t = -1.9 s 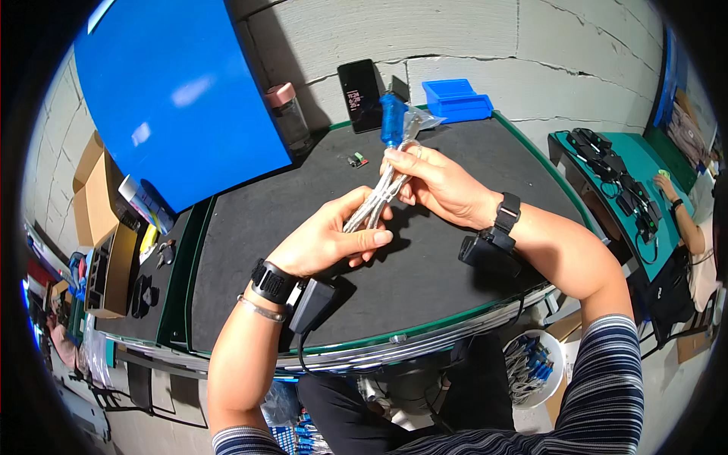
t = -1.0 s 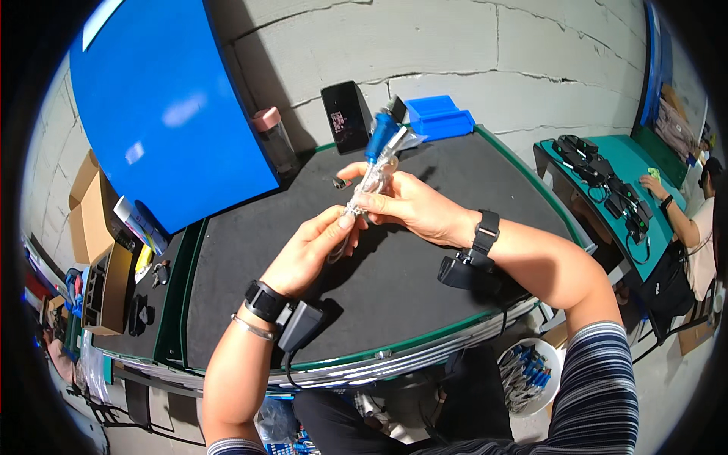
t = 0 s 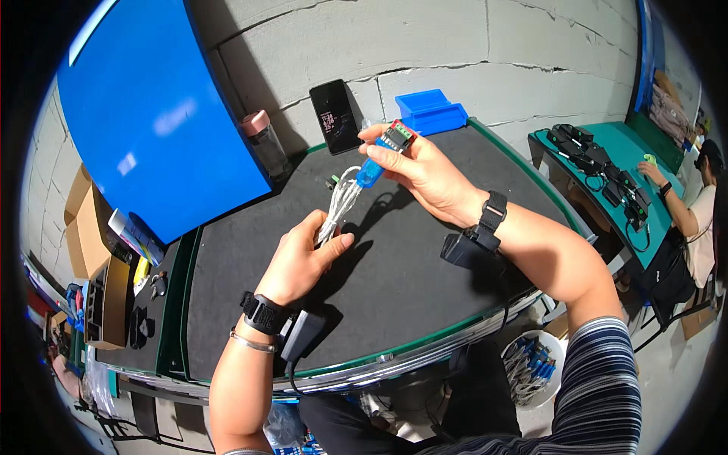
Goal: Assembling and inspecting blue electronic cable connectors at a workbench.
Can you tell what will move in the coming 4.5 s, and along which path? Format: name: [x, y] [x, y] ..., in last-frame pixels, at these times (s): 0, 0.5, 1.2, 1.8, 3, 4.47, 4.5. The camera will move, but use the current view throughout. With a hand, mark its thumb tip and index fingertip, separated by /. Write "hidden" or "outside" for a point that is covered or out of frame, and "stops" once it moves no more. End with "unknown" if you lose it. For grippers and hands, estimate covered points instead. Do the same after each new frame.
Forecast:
coiled silver cable with blue connector: [350, 192] [352, 191] [368, 194] [368, 196] [181, 254] [337, 445] [333, 448]
left hand: [352, 239]/[335, 241] [347, 225]/[337, 244] [364, 237]/[354, 240] [371, 250]/[358, 245] [212, 314]/[210, 307] [357, 454]/outside [354, 454]/outside
right hand: [372, 150]/[363, 140] [398, 121]/[361, 146] [391, 135]/[353, 169] [372, 155]/[366, 189] [369, 203]/[362, 205] [406, 307]/[393, 274] [404, 307]/[393, 274]

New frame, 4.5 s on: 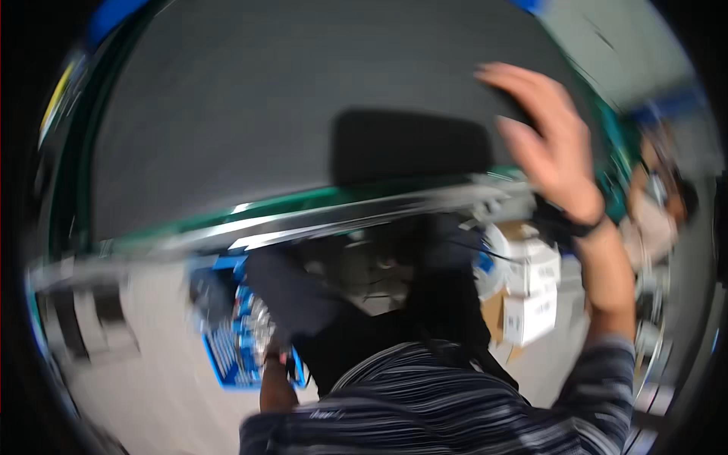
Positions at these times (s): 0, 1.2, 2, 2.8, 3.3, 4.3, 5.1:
coiled silver cable with blue connector: hidden hidden [642, 115] outside outside outside outside
small red terminal adapter board: hidden hidden [641, 51] [546, 10] outside outside outside
left hand: [285, 332]/[281, 336] [555, 140]/[493, 58] outside/[491, 7] [478, 14]/outside [484, 18]/outside [489, 1]/[473, 4] outside
right hand: [509, 127]/[503, 86] [449, 266]/[444, 271] [625, 140]/[623, 121] outside outside outside outside

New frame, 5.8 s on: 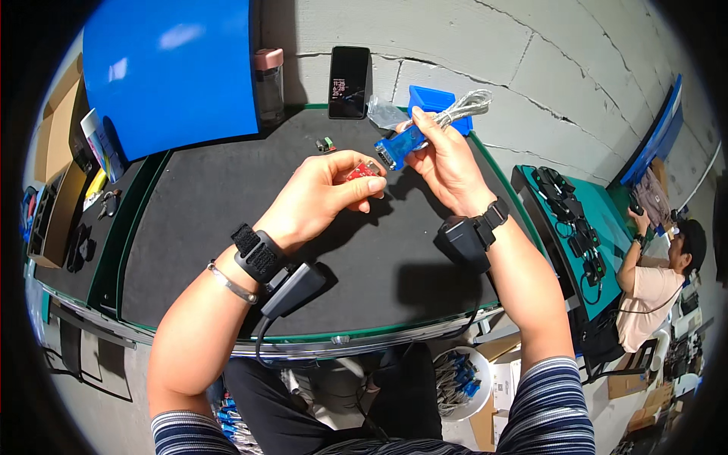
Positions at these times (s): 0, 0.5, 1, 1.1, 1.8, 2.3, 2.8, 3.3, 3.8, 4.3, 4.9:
coiled silver cable with blue connector: [433, 122] [433, 124] [424, 130] [423, 128] [414, 136] [411, 141] [402, 151] [398, 136] [383, 164] [377, 164] [377, 163]
small red terminal adapter board: [364, 173] [364, 176] [360, 179] [359, 182] [364, 188] [387, 219] [379, 242] [354, 213] [431, 242] [415, 230] [422, 216]
left hand: [384, 182]/[385, 178] [384, 188]/[383, 188] [379, 189]/[377, 192] [379, 191]/[376, 192] [382, 198]/[378, 181] [372, 156]/[385, 177] [398, 206]/[394, 178] [379, 185]/[365, 156] [339, 139]/[329, 110] [342, 124]/[335, 119] [331, 122]/[330, 134]
right hand: [421, 111]/[410, 118] [413, 114]/[407, 124] [401, 121]/[399, 130] [399, 121]/[397, 130] [413, 117]/[389, 133] [426, 110]/[386, 124] [416, 121]/[368, 129] [391, 134]/[379, 128] [388, 160]/[359, 175] [389, 154]/[359, 161] [485, 89]/[473, 76]

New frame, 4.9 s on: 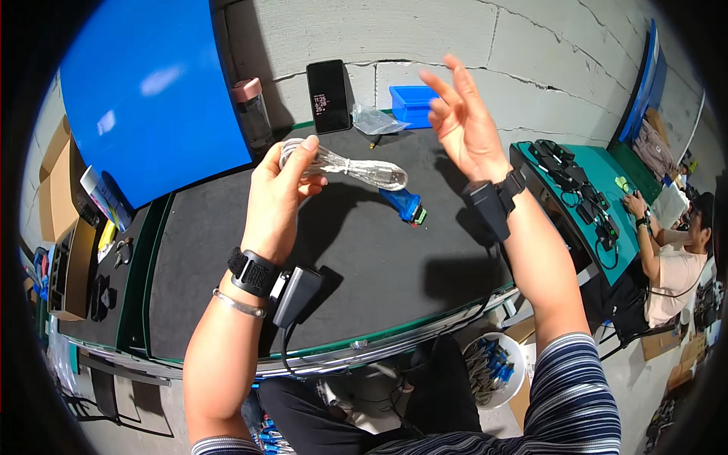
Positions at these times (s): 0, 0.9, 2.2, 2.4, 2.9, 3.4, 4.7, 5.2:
coiled silver cable with blue connector: [364, 172] [364, 155] [376, 155] [369, 157] [365, 160] [369, 155] [380, 167] [385, 160]
small red terminal adapter board: [417, 215] [400, 196] [375, 77] [375, 88] [361, 96] [350, 79] [427, 110] [439, 97]
left hand: [312, 142]/[315, 153] [310, 145]/[318, 148] [365, 202]/[350, 177] [347, 204]/[333, 175] [369, 208]/[343, 204] [386, 214]/[377, 202] [387, 214]/[373, 217] [380, 200]/[377, 207]
right hand: [455, 78]/[442, 67] [465, 416]/[452, 347] [374, 137]/[362, 153] [383, 136]/[370, 160] [388, 139]/[372, 149] [394, 133]/[373, 137] [388, 134]/[368, 161] [397, 125]/[373, 147]

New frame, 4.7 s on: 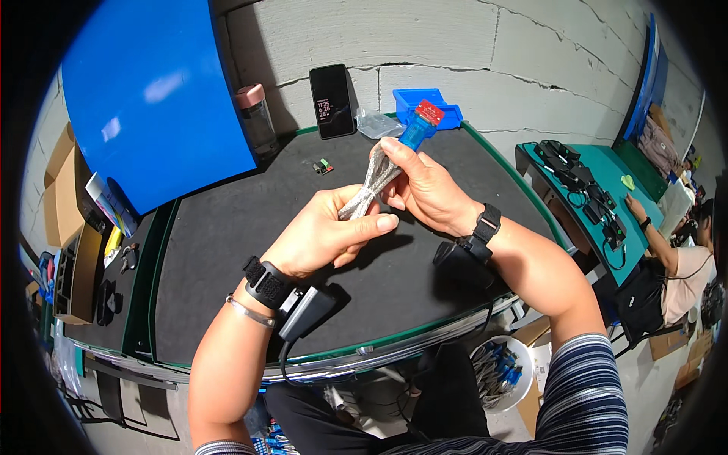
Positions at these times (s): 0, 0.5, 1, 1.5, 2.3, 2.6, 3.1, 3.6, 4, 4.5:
coiled silver cable with blue connector: [383, 171] [388, 164] [387, 164] [378, 162] [369, 155] [371, 155] [383, 164] [417, 133] [398, 184] [381, 188]
small red terminal adapter board: [430, 113] [441, 99] [421, 84] [418, 88] [390, 75] [391, 70] [428, 101] [398, 97] [348, 184] [334, 178]
left hand: [391, 218]/[378, 222] [385, 204]/[382, 211] [368, 181]/[393, 223] [379, 204]/[377, 211] [383, 198]/[382, 203] [385, 199]/[389, 200] [393, 230]/[392, 218] [335, 161]/[353, 170] [361, 180]/[362, 181] [346, 178]/[341, 188]
right hand: [391, 137]/[372, 165] [400, 128]/[376, 151] [402, 131]/[371, 149] [384, 145]/[362, 145] [397, 132]/[370, 144] [397, 133]/[370, 140] [396, 130]/[362, 146] [392, 138]/[401, 128] [386, 185]/[397, 177] [364, 204]/[373, 182]

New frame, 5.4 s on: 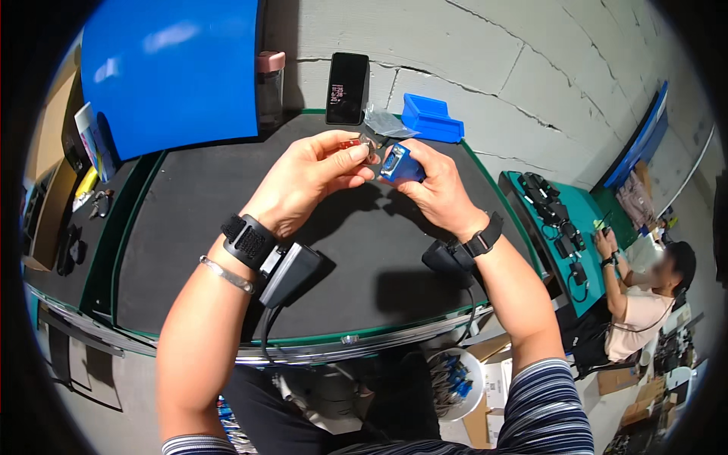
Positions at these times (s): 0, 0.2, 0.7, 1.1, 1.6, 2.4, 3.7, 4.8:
coiled silver cable with blue connector: [405, 166] [406, 168] [406, 170] [400, 174] [395, 184] [447, 166] [399, 158] [407, 155]
small red terminal adapter board: [364, 146] [362, 145] [364, 149] [360, 159] [358, 170] [485, 90] [461, 120] [469, 124]
left hand: [359, 144]/[368, 147] [368, 145]/[380, 154] [374, 150]/[379, 158] [371, 166]/[366, 173] [368, 178]/[361, 180] [371, 148]/[375, 154] [385, 226]/[373, 220] [389, 199]/[391, 199]
right hand: [391, 185]/[390, 153] [392, 186]/[388, 158] [393, 186]/[393, 155] [387, 189]/[391, 167] [385, 197]/[390, 177] [444, 125]/[433, 131] [397, 152]/[381, 156] [415, 132]/[395, 146]

